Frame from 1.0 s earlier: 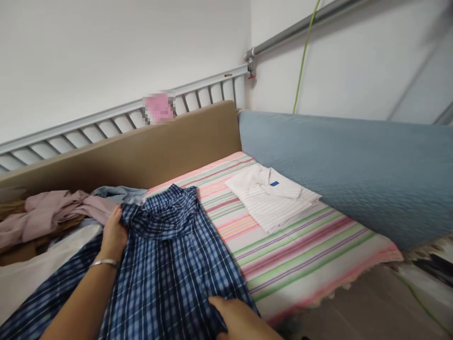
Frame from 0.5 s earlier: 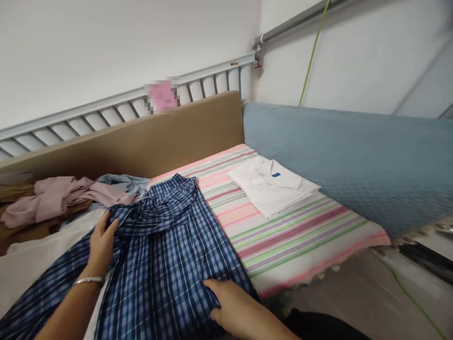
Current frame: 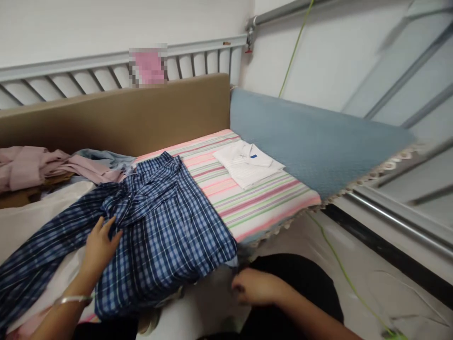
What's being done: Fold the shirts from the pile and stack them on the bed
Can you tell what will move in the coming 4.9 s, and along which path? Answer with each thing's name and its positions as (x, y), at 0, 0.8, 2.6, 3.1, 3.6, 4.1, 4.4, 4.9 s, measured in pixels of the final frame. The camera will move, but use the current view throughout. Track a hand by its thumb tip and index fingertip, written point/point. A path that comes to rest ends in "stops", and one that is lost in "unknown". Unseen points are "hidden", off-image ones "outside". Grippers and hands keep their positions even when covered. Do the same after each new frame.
blue plaid shirt: (159, 236) (150, 233) (162, 200) (158, 221) (159, 225) (162, 206) (163, 209) (167, 206)
left hand: (124, 230)/(119, 218) (175, 257)/(180, 243) (198, 171)/(194, 164) (152, 181)/(150, 175) (111, 187)/(113, 187) (176, 214)/(182, 212) (168, 196)/(173, 191) (169, 169)/(177, 168)
right hand: (240, 301)/(232, 295) (215, 239)/(214, 240) (195, 212)/(192, 208) (194, 217)/(191, 209) (194, 208)/(190, 204) (187, 197)/(181, 202) (181, 216)/(176, 203) (190, 227)/(177, 222)

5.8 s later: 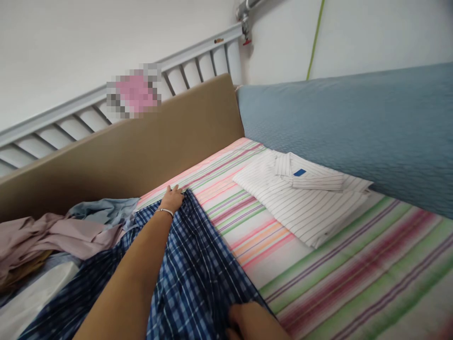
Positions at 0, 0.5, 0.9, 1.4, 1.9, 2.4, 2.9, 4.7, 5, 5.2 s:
blue plaid shirt: (180, 283) (185, 282) (182, 278) (178, 333) outside outside outside (182, 288) (165, 297) (162, 299)
left hand: (180, 198)/(184, 202) (182, 195)/(183, 199) (185, 192)/(185, 195) (170, 268)/(167, 255) outside outside outside unknown
right hand: (231, 339)/outside (242, 320)/(250, 335) unknown

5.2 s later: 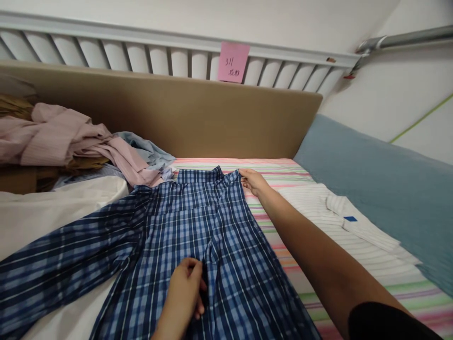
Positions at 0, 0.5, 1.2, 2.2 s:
blue plaid shirt: (195, 253) (195, 247) (194, 247) (188, 299)
left hand: (200, 260)/(204, 267) (209, 265)/(203, 279) (196, 263)/(193, 256) outside
right hand: (238, 170)/(239, 173) (236, 172)/(237, 176) (234, 178)/(236, 174) outside/(270, 304)

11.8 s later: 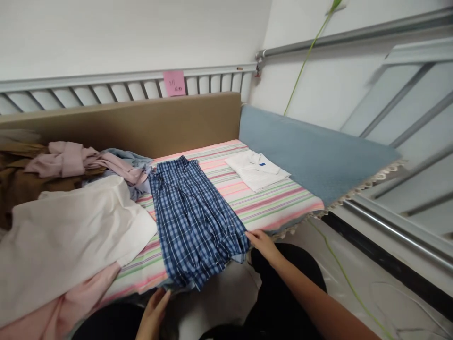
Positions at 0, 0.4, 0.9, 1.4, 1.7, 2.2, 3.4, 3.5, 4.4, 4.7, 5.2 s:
blue plaid shirt: (193, 219) (193, 222) (194, 222) (196, 223) (195, 224) (195, 228) (191, 208) (191, 208) (189, 208) (187, 204) (189, 200)
left hand: (169, 289)/(166, 286) (182, 280)/(183, 275) (195, 276)/(195, 273) (197, 274)/(196, 270) (199, 279)/(197, 274) (198, 291)/(200, 288) (157, 253)/(152, 247) (159, 251)/(154, 245) (161, 231)/(158, 229) (188, 237)/(187, 226) (196, 223)/(196, 226)
right hand: (246, 232)/(247, 237) (240, 243)/(236, 244) (236, 248)/(232, 246) (236, 244)/(234, 242) (235, 246)/(233, 242) (246, 264)/(242, 258) (241, 216)/(240, 212) (240, 215)/(239, 211) (218, 195)/(217, 193) (222, 211)/(217, 210) (213, 228)/(206, 220)

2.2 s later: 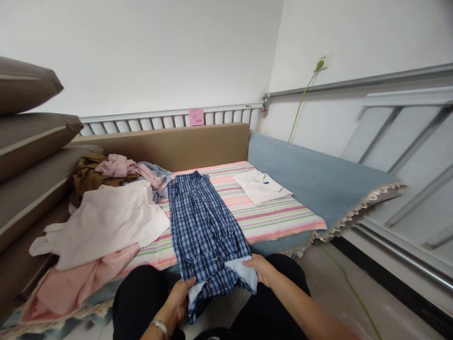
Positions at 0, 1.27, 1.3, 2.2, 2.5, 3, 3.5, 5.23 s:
blue plaid shirt: (202, 227) (200, 209) (200, 209) (198, 211) (197, 204) (199, 202) (197, 203) (198, 214)
left hand: (199, 276)/(200, 276) (170, 238)/(167, 235) (172, 238)/(168, 234) (175, 225)/(172, 224) (195, 229)/(195, 222) (202, 220)/(202, 222) (203, 223)/(203, 226) (176, 251)/(185, 252)
right hand: (242, 263)/(240, 259) (241, 221)/(241, 219) (241, 220)/(240, 218) (224, 203)/(223, 202) (225, 215)/(221, 214) (216, 228)/(211, 221) (220, 221)/(218, 222) (238, 238)/(229, 239)

